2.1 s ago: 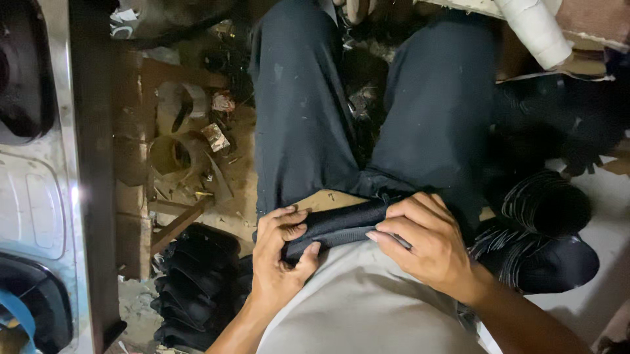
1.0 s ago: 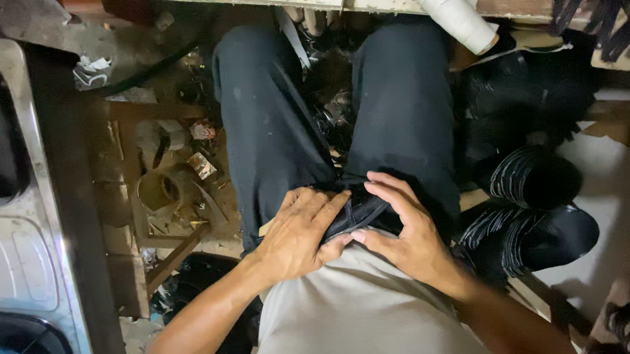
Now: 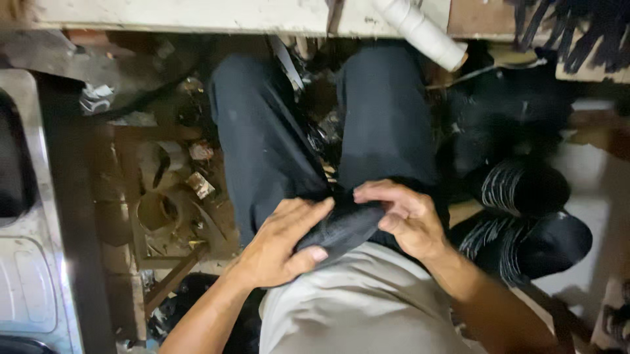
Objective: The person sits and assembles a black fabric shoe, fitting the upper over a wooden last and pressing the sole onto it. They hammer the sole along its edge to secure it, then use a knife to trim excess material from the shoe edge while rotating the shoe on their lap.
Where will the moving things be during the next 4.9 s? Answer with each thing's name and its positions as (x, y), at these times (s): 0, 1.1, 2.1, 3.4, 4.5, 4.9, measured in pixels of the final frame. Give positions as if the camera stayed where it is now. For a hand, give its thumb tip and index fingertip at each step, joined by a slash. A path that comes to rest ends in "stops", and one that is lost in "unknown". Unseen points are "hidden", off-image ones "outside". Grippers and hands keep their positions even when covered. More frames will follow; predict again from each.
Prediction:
black fabric shoe on wooden last: (335, 228) (344, 196) (325, 224) (332, 230) (344, 182) (353, 195)
hammer with white wrapped handle: (411, 25) (411, 25) (411, 25) (411, 25) outside (423, 213)
left hand: (324, 257)/(329, 202) (280, 151)/(281, 111) (322, 250)/(308, 224) (313, 267)/(297, 246) (321, 105)/(341, 91) (336, 114)/(340, 101)
right hand: (382, 222)/(365, 193) (375, 198)/(349, 175) (339, 239)/(346, 214) (378, 257)/(369, 215) (372, 13)/outside (406, 205)/(400, 178)

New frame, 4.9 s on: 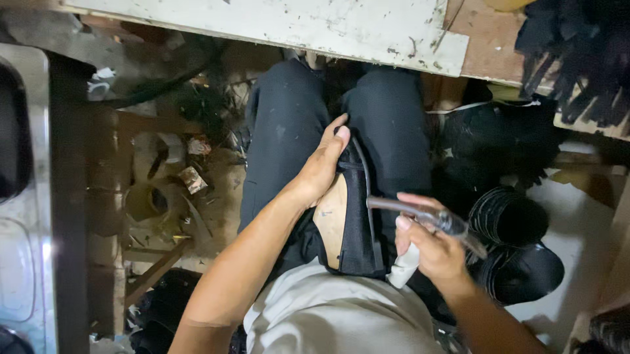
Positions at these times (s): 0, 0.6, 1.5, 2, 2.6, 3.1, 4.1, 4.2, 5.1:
black fabric shoe on wooden last: (349, 208) (346, 214) (352, 210) (357, 193) (383, 243) (400, 208) (339, 172) (340, 174) (344, 216)
hammer with white wrapped handle: (418, 236) (423, 228) (428, 186) (439, 209) (483, 227) (481, 248) (415, 217) (410, 209) (408, 210)
left hand: (343, 129)/(346, 116) (356, 149)/(352, 134) (361, 155)/(352, 136) (386, 209)/(374, 153) (394, 272)/(406, 199) (378, 271)/(393, 225) (335, 181)/(360, 187) (334, 183)/(357, 187) (344, 159)/(344, 152)
right hand: (401, 225)/(397, 198) (401, 215)/(398, 202) (400, 173)/(400, 190) (416, 205)/(414, 182) (448, 228)/(428, 206) (460, 235)/(478, 194) (387, 200)/(393, 219) (386, 190)/(389, 207) (389, 193)/(384, 184)

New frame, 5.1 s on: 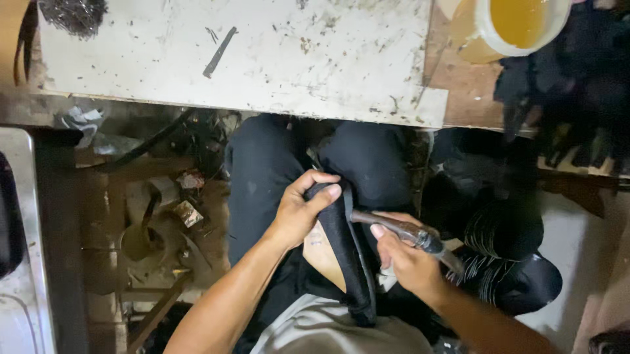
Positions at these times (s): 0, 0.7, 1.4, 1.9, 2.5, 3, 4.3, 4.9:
black fabric shoe on wooden last: (341, 251) (340, 229) (345, 274) (360, 261) (335, 219) (339, 233) (324, 195) (322, 154)
hammer with white wrapped handle: (404, 244) (425, 231) (442, 261) (427, 293) (422, 286) (419, 266) (393, 239) (384, 225)
left hand: (337, 193)/(337, 185) (351, 235)/(334, 180) (334, 299)/(344, 253) (257, 252)/(290, 246) (324, 233)/(334, 220) (334, 251)/(341, 230) (285, 252)/(271, 190) (279, 170)/(270, 146)
right hand: (383, 227)/(378, 216) (416, 224)/(396, 207) (416, 257)/(405, 219) (366, 308)/(391, 256) (399, 277)/(393, 257) (386, 262)/(378, 251) (376, 265)/(383, 227) (354, 241)/(350, 206)

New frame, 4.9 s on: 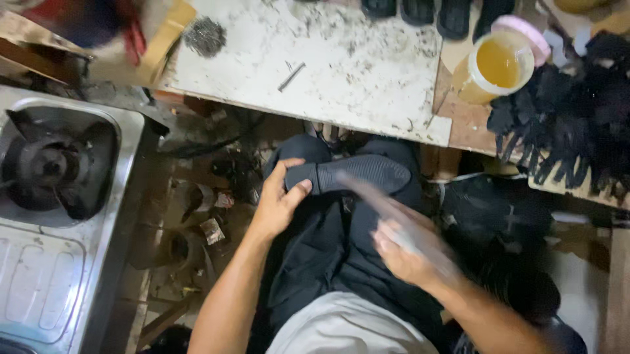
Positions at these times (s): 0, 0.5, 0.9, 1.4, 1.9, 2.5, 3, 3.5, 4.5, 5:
black fabric shoe on wooden last: (346, 176) (347, 180) (347, 184) (352, 176) (352, 176) (348, 181) (355, 183) (348, 182) (358, 189) (346, 204)
hammer with white wrapped handle: (399, 226) (384, 211) (398, 222) (556, 322) (419, 219) (410, 234) (414, 199) (512, 253) (467, 217) (457, 169)
left hand: (309, 185)/(303, 166) (305, 188)/(300, 168) (308, 194)/(303, 167) (340, 198)/(350, 144) (336, 201)/(347, 144) (334, 207)/(310, 174) (333, 207)/(310, 175) (331, 205)/(307, 172) (367, 221)/(353, 162) (356, 221)/(359, 183)
right hand: (371, 237)/(369, 209) (379, 228)/(391, 217) (383, 241)/(395, 226) (476, 313)/(457, 299) (400, 250)/(409, 237) (367, 221)/(374, 201) (399, 231)/(409, 227) (449, 262)/(458, 244) (427, 241)/(430, 232) (424, 186)/(440, 161)

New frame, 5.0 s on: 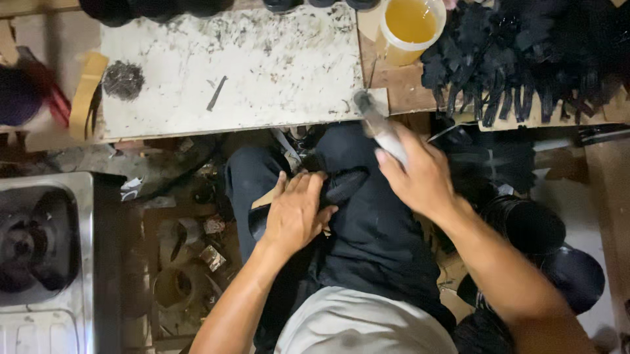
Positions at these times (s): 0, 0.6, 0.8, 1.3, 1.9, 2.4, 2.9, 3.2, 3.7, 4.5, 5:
black fabric shoe on wooden last: (317, 197) (323, 230) (336, 236) (346, 235) (345, 237) (347, 236) (348, 238) (347, 236) stops
hammer with white wrapped handle: (387, 138) (307, 96) (321, 115) stops
left hand: (333, 210)/(323, 173) (304, 205)/(298, 185) (318, 223)/(306, 191) (340, 226)/(320, 191) (344, 227)/(313, 193) (347, 229)/(317, 193) (342, 228)/(324, 196) (340, 226)/(319, 196) (339, 225)/(315, 194) (339, 228)/(316, 196) (350, 234)/(314, 197)
right hand: (383, 158)/(392, 128) (338, 129)/(336, 99) (351, 234)/(346, 205) (368, 238)/(361, 216) (372, 239)/(366, 229) (376, 242)/(368, 231) (374, 241)/(367, 232) (373, 250)/(365, 230) (375, 246)/(363, 230) (378, 252)/(367, 241) (370, 234)/(365, 213)

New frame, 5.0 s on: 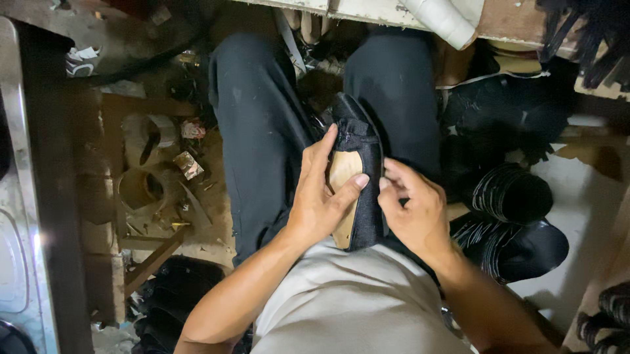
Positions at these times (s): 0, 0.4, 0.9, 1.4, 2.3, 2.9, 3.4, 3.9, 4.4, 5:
black fabric shoe on wooden last: (356, 175) (355, 176) (347, 165) (351, 166) (350, 150) (350, 141) (348, 140) (348, 139) (351, 140) (354, 140)
thin metal applicator stick: outside outside outside outside outside outside outside outside outside (408, 150)
left hand: (362, 179)/(331, 127) (358, 177)/(327, 126) (352, 168)/(305, 108) (344, 148)/(309, 115) (345, 140)/(304, 103) (348, 136)/(322, 95) (346, 130)/(321, 96) (346, 128)/(324, 96) (349, 127)/(325, 95) (354, 123)/(332, 93)
right hand: (381, 183)/(382, 158) (384, 217)/(381, 173) (492, 33)/(503, 2) outside (565, 2)/outside outside outside outside outside (417, 160)/(420, 150)

